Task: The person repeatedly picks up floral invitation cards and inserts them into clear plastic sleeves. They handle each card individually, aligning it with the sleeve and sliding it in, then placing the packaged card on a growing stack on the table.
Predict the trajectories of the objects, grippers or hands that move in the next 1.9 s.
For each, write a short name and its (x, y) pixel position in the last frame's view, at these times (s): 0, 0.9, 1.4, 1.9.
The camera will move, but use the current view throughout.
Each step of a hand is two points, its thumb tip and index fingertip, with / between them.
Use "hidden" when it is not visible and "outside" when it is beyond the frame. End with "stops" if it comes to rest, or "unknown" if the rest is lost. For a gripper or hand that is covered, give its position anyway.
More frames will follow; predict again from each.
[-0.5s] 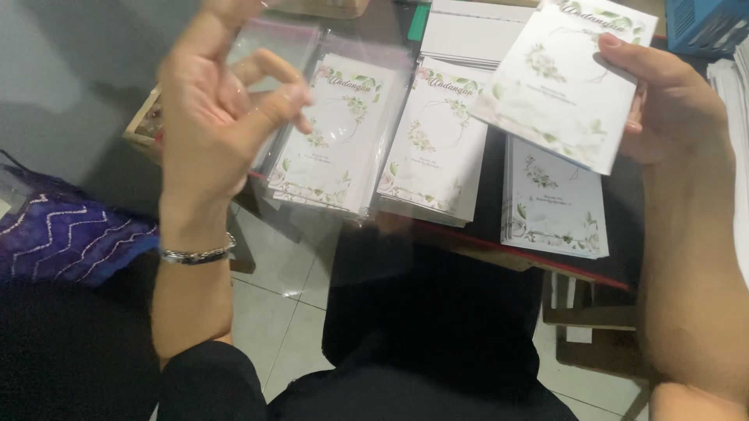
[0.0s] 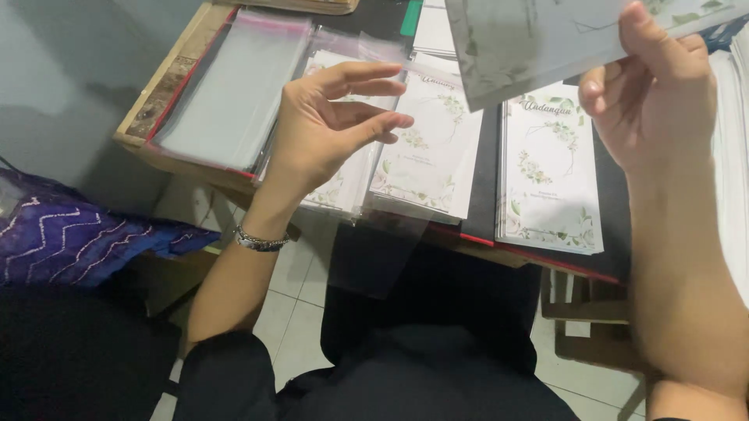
floral invitation card: (585, 29) (543, 48) (540, 55) (497, 89)
clear plastic sleeve: (392, 175) (401, 151) (400, 168) (406, 167)
left hand: (404, 122)/(399, 74) (402, 106)/(372, 16) (395, 113)/(381, 26) (415, 131)/(418, 59)
right hand: (630, 15)/(599, 36) (562, 50)/(570, 120) (554, 57)/(551, 109) (509, 116)/(508, 122)

